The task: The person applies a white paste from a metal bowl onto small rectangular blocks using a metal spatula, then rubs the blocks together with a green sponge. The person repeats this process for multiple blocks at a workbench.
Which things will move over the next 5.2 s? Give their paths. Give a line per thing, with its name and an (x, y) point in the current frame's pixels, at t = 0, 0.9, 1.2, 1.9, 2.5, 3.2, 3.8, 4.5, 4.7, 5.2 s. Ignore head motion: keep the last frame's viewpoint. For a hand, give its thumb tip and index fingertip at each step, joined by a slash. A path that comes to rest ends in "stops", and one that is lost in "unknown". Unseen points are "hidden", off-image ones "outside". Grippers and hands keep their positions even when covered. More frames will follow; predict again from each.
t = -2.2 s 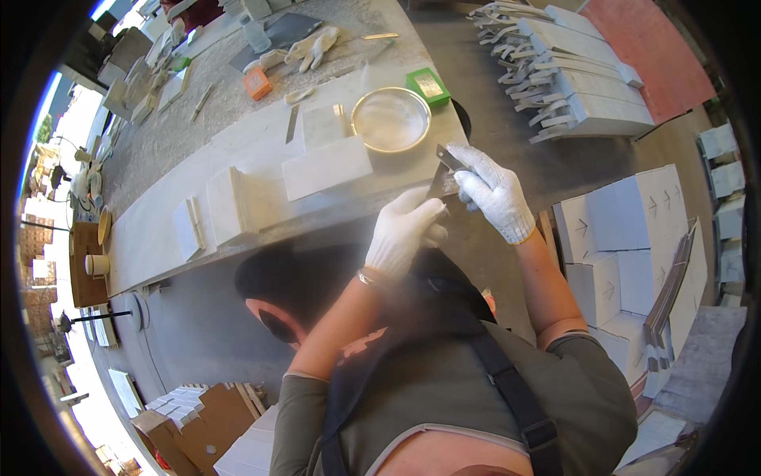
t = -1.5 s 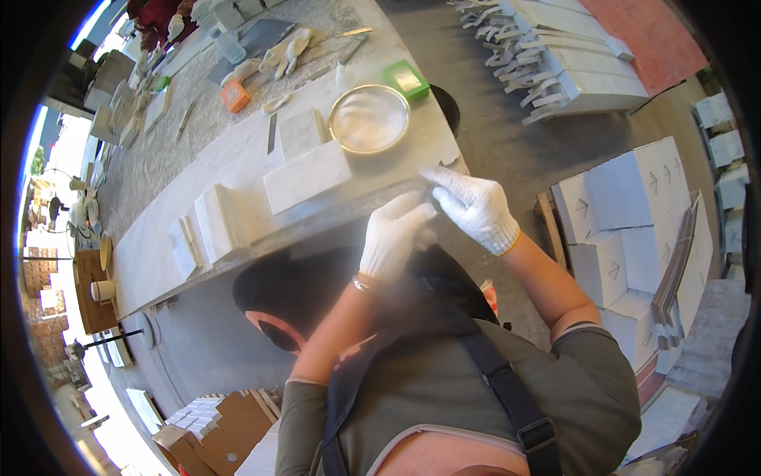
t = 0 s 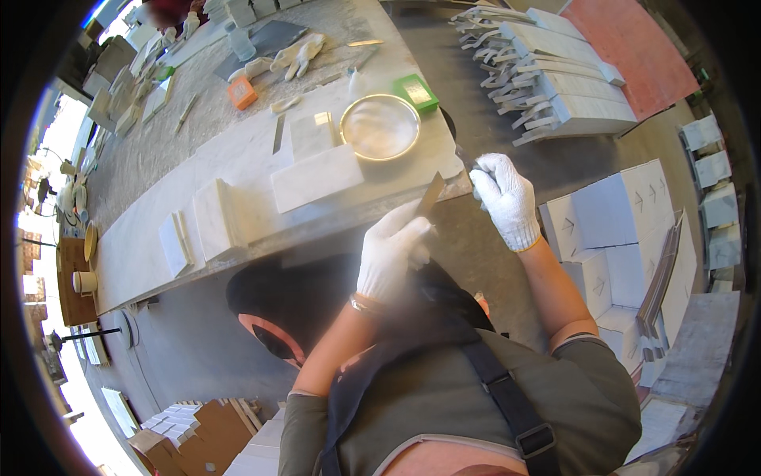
flat metal spatula blade with a hole: (478, 168) (428, 189) (459, 159) (441, 167) (437, 173) (433, 179) (430, 182) (431, 180) (434, 178) (443, 171)
right hand: (474, 175)/(478, 170) (441, 203)/(444, 195) (464, 168)/(464, 167) (451, 183)/(445, 163) (427, 213)/(413, 195) (443, 193)/(438, 171) (442, 197)/(437, 176) (441, 193)/(433, 171) (435, 207)/(423, 187) (436, 210)/(422, 190)

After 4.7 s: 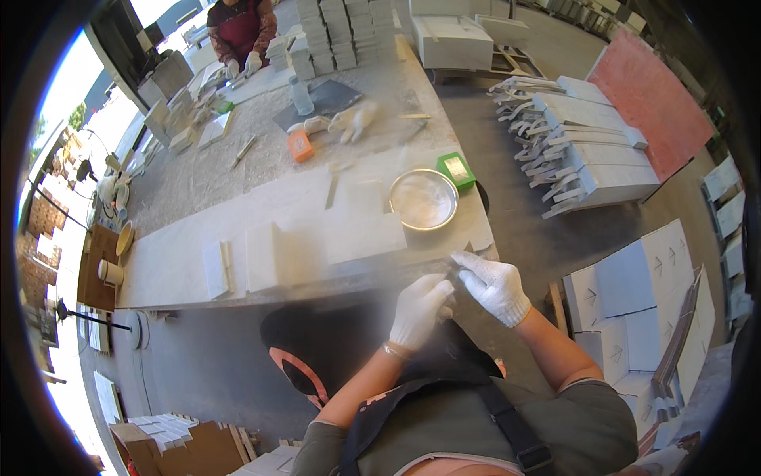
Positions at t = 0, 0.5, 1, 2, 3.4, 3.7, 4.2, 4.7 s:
flat metal scraper blade: (455, 268) (463, 265) (467, 265) (456, 269) (432, 283) (438, 280) (436, 297) (440, 287)
flat metal spatula blade with a hole: (467, 249) (475, 243) (484, 238) (462, 256) (468, 237) (431, 291) (440, 291) (455, 251)
left hand: (448, 283)/(451, 282) (454, 286)/(455, 283) (454, 283)/(455, 284) (451, 285)/(452, 277) (420, 303)/(426, 295) (430, 303)/(434, 294) (435, 305)/(440, 300) (429, 303)/(434, 298)
right hand: (466, 274)/(458, 256) (466, 277)/(457, 259) (490, 251)/(480, 235) (472, 269)/(465, 246) (479, 245)/(473, 226) (451, 296)/(439, 280) (453, 290)/(444, 271) (464, 260)/(459, 242)

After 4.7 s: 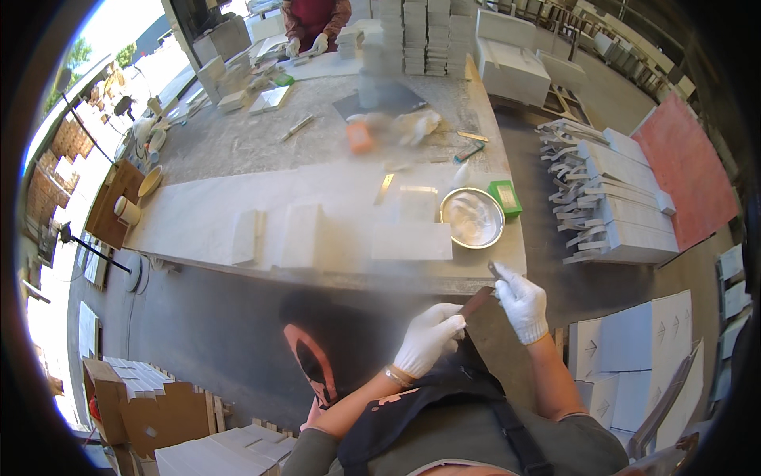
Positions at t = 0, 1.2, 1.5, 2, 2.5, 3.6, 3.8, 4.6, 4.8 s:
flat metal scraper blade: (474, 303) (466, 301) (473, 306) (464, 300) (466, 289) (546, 255) (540, 256) (553, 281) (580, 277)
flat metal spatula blade with a hole: (495, 273) (549, 247) (519, 220) (496, 215) stops
white rectangular marble tile: (411, 240) (411, 240) (411, 240) (411, 240) (411, 240) (425, 244) (469, 265) (499, 291) (498, 292)
left hand: (462, 316)/(465, 313) (455, 318)/(455, 313) (461, 323)/(459, 319) (453, 314)/(454, 314) (451, 303)/(460, 306) (413, 261)/(421, 235) (465, 275)/(480, 248) (499, 317)/(494, 273) (500, 318)/(490, 272)
right hand: (499, 284)/(498, 265) (543, 254)/(545, 243) (522, 226)/(525, 217) (493, 221)/(505, 201) (470, 292)/(455, 285) (545, 259)/(536, 262) (545, 257)/(533, 259) (553, 284)/(542, 284) (577, 276)/(568, 274)

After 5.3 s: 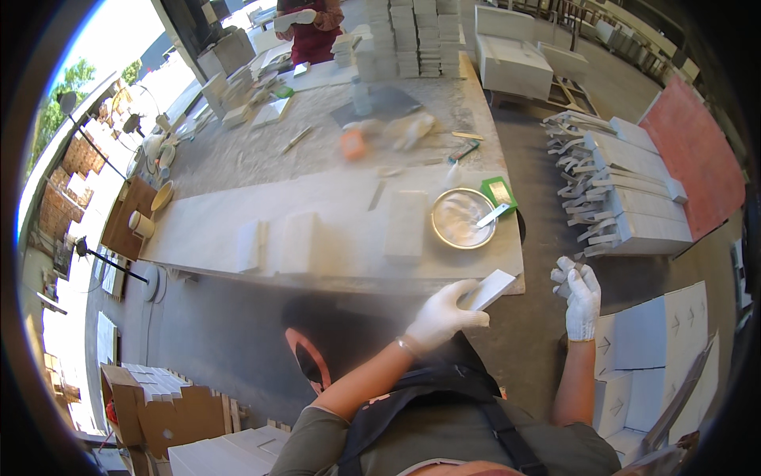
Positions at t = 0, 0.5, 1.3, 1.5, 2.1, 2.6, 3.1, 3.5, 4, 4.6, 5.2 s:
flat metal scraper blade: (578, 264) (505, 265) (480, 234) (457, 221) (422, 228) (411, 229) (420, 234) (426, 233) (431, 230) stops
white rectangular marble tile: (484, 295) (450, 281) (410, 227) stops
left hand: (488, 318)/(478, 284) (452, 292)/(451, 281) (390, 227)/(395, 217) (396, 232)/(400, 221) stops
right hand: (568, 271)/(560, 264) (505, 268)/(493, 255) (492, 240)/(484, 229) (472, 227)/(460, 216) (439, 229)/(423, 220) (430, 228)/(415, 220) (439, 232)/(423, 226) (443, 237)/(427, 228) (448, 237)/(435, 223) (449, 242)/(443, 221) (440, 242)/(436, 221)

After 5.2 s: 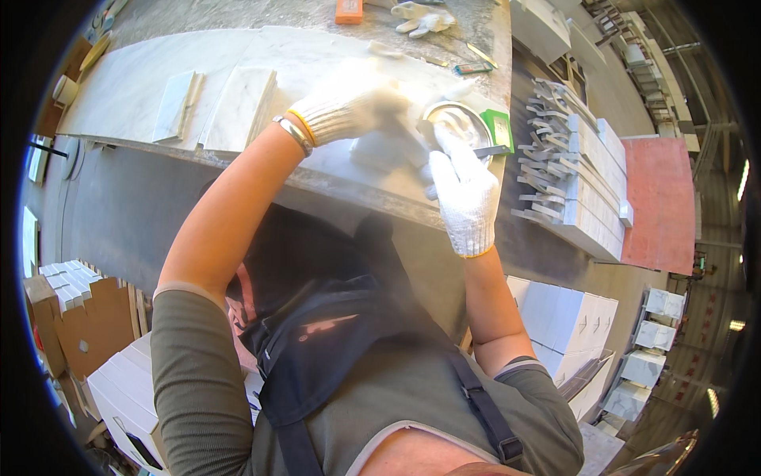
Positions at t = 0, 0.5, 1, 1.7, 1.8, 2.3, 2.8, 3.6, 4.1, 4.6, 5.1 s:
flat metal scraper blade: (433, 138) (439, 144) (444, 150) (435, 174) (427, 168) (421, 170) (472, 174) (432, 153) (409, 161) (472, 164) (465, 173)
white rectangular marble tile: (402, 129) (404, 129) (400, 124) (387, 152) (387, 152) (387, 150) (386, 128) (378, 148) (374, 151) (381, 151) (383, 147)
left hand: (380, 122)/(393, 114) (380, 119)/(390, 113) (380, 122)/(389, 114) (363, 181)/(384, 148) (365, 178)/(385, 142) (364, 176)/(383, 143) (375, 122)/(378, 109) (374, 139)/(385, 104) (352, 175)/(379, 119) (352, 176)/(382, 123) (390, 156)/(397, 129)
right hand: (434, 161)/(437, 134) (448, 164)/(452, 137) (447, 171)/(452, 143) (444, 193)/(442, 172) (435, 188)/(434, 167) (421, 194)/(416, 170) (476, 191)/(475, 166) (443, 170)/(437, 147) (422, 168)/(408, 151) (481, 176)/(479, 166) (499, 158)/(501, 149)

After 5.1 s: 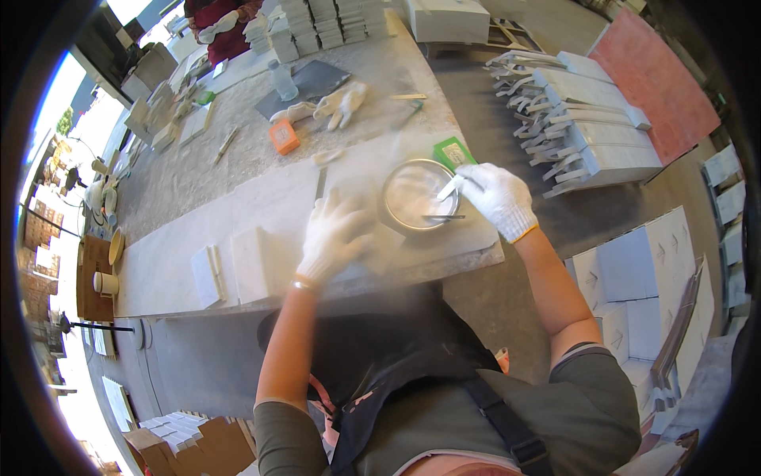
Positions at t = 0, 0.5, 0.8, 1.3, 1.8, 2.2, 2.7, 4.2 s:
white rectangular marble tile: (366, 238) (377, 239) (379, 235) (379, 234) (373, 242) (376, 246) stops
green sanding sponge: (453, 155) (453, 151) (470, 129) (459, 263) (438, 240) (468, 228) (409, 238) (412, 249)
left hand: (374, 242)/(369, 217) (383, 231)/(378, 215) (379, 218)/(367, 201) (384, 211)/(372, 191) (382, 209)/(369, 191) (384, 210)/(374, 189) (383, 207)/(377, 191) (382, 207)/(379, 193)
right hand: (461, 185)/(461, 175) (443, 156)/(449, 136) (465, 133)/(470, 104) (471, 257)/(444, 233) (448, 227)/(427, 218) (472, 216)/(450, 204) (403, 239)/(403, 211) (404, 249)/(407, 216)

